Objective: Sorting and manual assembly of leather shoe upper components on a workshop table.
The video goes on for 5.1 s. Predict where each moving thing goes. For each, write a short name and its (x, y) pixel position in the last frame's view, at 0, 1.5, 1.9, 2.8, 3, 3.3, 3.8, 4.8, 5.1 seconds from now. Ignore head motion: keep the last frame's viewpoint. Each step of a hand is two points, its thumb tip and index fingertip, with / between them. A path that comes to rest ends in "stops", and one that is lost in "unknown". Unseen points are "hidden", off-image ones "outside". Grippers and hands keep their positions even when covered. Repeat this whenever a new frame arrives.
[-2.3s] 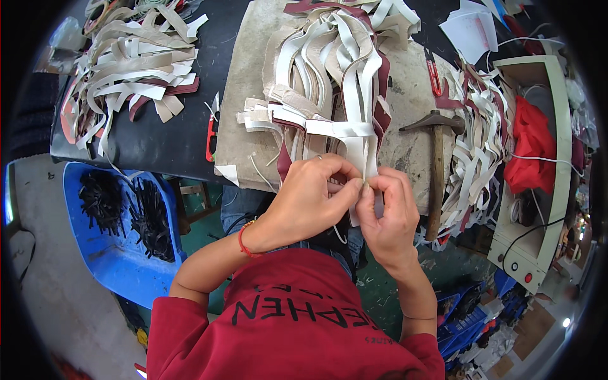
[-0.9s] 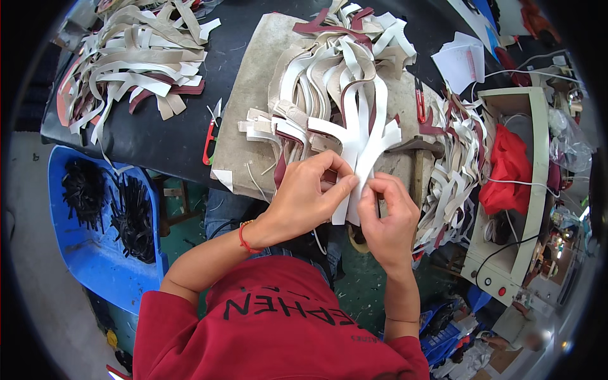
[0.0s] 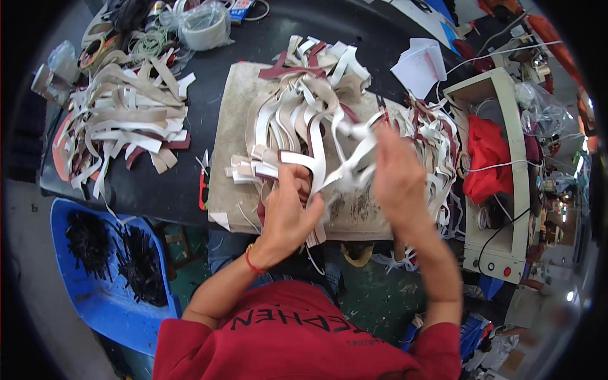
bunch of white and maroon leather strips: (347, 152) hidden hidden hidden hidden hidden hidden (517, 7) (545, 65)
bunch of white and beige leather strips: hidden outside (369, 46) outside outside (441, 6) (514, 100) outside outside
left hand: (319, 194)/(303, 174) outside (381, 49)/(381, 49) outside outside (513, 45)/(489, 23) (557, 152)/(547, 130) outside outside

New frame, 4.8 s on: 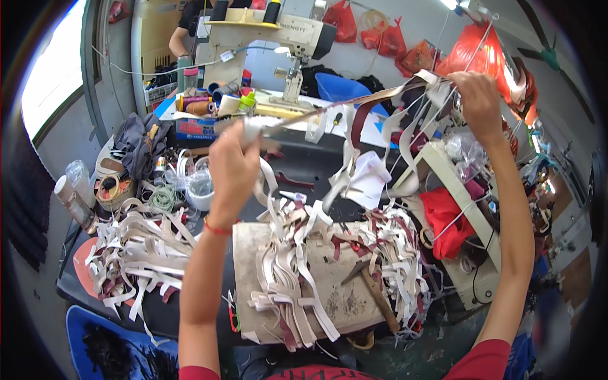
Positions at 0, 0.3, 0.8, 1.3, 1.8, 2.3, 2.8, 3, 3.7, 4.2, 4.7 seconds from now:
bunch of white and maroon leather strips: (404, 119) (427, 158) (453, 158) (451, 174) (425, 195) (393, 228) (409, 266) (403, 270) (379, 246) (384, 258) (422, 227)
bunch of white and beige leather strips: (257, 152) (283, 147) (370, 177) (351, 209) (336, 177) (356, 190) (111, 182) (155, 251) (155, 251) hidden hidden
left hand: (263, 138)/(260, 135) (343, 156)/(323, 141) (403, 184)/(393, 187) (389, 231)/(382, 225) (358, 163)/(354, 151) (373, 152)/(372, 163) (90, 112)/(83, 116) (124, 197)/(121, 196) (365, 275)/(362, 231) (393, 233)/(395, 234) (423, 199)/(412, 207)
right hand: (462, 83)/(455, 67) (471, 102)/(466, 87) (495, 107)/(501, 95) (507, 115)/(507, 102) (453, 210)/(453, 202) (409, 189)/(393, 181) (435, 237)/(425, 230) (421, 251)/(414, 245) (390, 246)/(389, 243) (399, 262)/(400, 242) (421, 254)/(417, 252)

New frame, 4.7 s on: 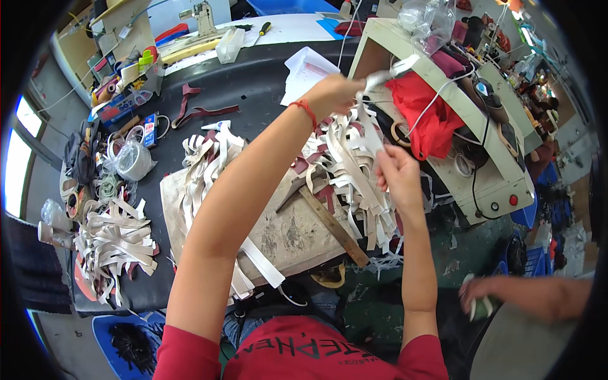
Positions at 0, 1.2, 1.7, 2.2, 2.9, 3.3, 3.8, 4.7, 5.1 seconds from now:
white branched leather strip pair: (257, 255) (227, 182) (204, 98) (225, 158) (262, 242) (259, 246) (262, 247) (273, 244) (272, 241)
left hand: (361, 81)/(352, 95) (208, 181)/(208, 173) (240, 203)/(227, 175) (235, 191)/(227, 171) (278, 262)/(283, 260) (281, 274)/(282, 271) (285, 277)/(286, 275) (286, 273)/(278, 265) (289, 281)/(290, 274)
right hand: (378, 156)/(375, 153) (261, 182)/(260, 165) (220, 28)/(222, 27) unknown

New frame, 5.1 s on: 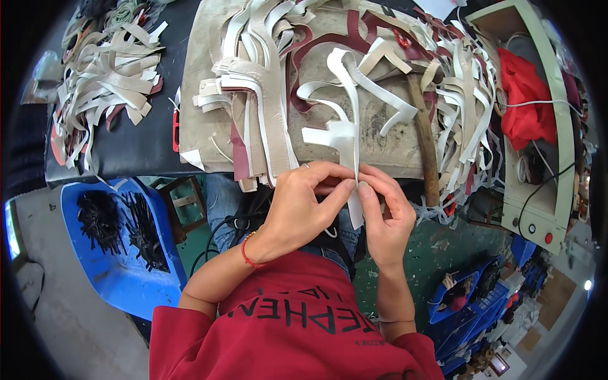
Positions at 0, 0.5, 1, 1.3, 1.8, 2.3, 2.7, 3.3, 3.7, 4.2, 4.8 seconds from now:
white branched leather strip pair: (350, 119) (350, 119) (350, 121) (353, 122) (356, 123) (358, 120) (358, 120) (355, 122) (354, 124) (347, 137) (394, 142)
left hand: (349, 185)/(350, 175) (353, 186)/(350, 183) (351, 187)/(348, 184) (356, 190)/(351, 188) (358, 197)/(353, 192) (360, 196)/(358, 189) (360, 193)/(355, 189) (358, 194)/(356, 191) (359, 192)/(358, 189) (357, 191)/(356, 178) (380, 182)/(371, 143)
right hand: (366, 186)/(367, 173) (365, 188)/(366, 180) (362, 189)/(366, 178) (362, 192)/(367, 182) (364, 197)/(370, 189) (367, 197)/(374, 188) (362, 195)/(375, 185) (364, 196)/(375, 187) (370, 193)/(378, 189) (383, 195)/(392, 189) (446, 168)/(459, 162)

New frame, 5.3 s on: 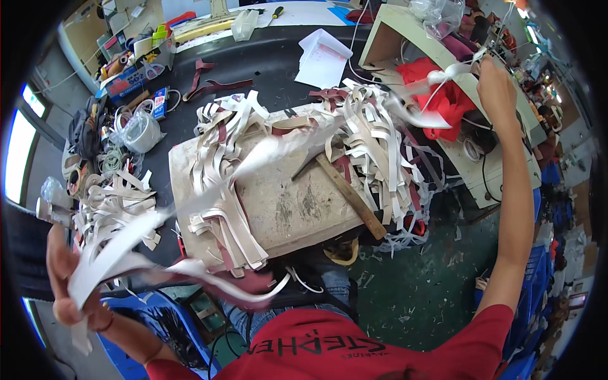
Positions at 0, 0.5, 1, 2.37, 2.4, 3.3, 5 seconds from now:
white branched leather strip pair: (128, 237) (81, 306) (46, 308) hidden hidden hidden hidden
stack of white, beige and maroon leather strips: hidden hidden hidden hidden hidden (227, 203) (217, 106)
left hand: (69, 303)/(61, 232) (72, 361)/(56, 314) unknown
right hand: (486, 66)/(487, 64) (443, 12)/(442, 11) (430, 119)/(431, 112) outside (377, 4)/outside (253, 222)/(250, 201) (312, 86)/(293, 62)

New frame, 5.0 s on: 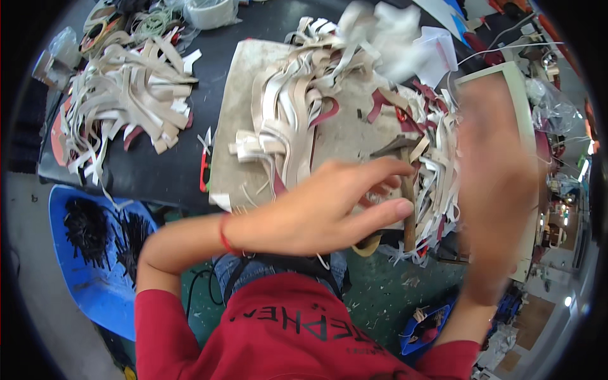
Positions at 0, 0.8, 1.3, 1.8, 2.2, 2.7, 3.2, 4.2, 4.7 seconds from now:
stack of white, beige and maroon leather strips: (385, 43) (354, 188) (354, 191) (354, 185) (366, 190) (360, 186) (355, 187) (364, 191) (368, 189)
left hand: (403, 201)/(405, 169) (357, 224)/(362, 224) (360, 228)/(354, 236) (359, 223)/(357, 224) (370, 228)/(367, 226) (368, 221)/(370, 224) (364, 220)/(369, 214) (375, 221)/(375, 207) (370, 216)/(372, 211)
right hand: (490, 123)/(495, 91) (357, 245)/(367, 220) (363, 242)/(376, 220) (390, 229)/(392, 214) (379, 232)/(386, 222) (383, 228)/(387, 224) (362, 246)/(381, 229) (378, 241)/(385, 228) (393, 234)/(393, 225)

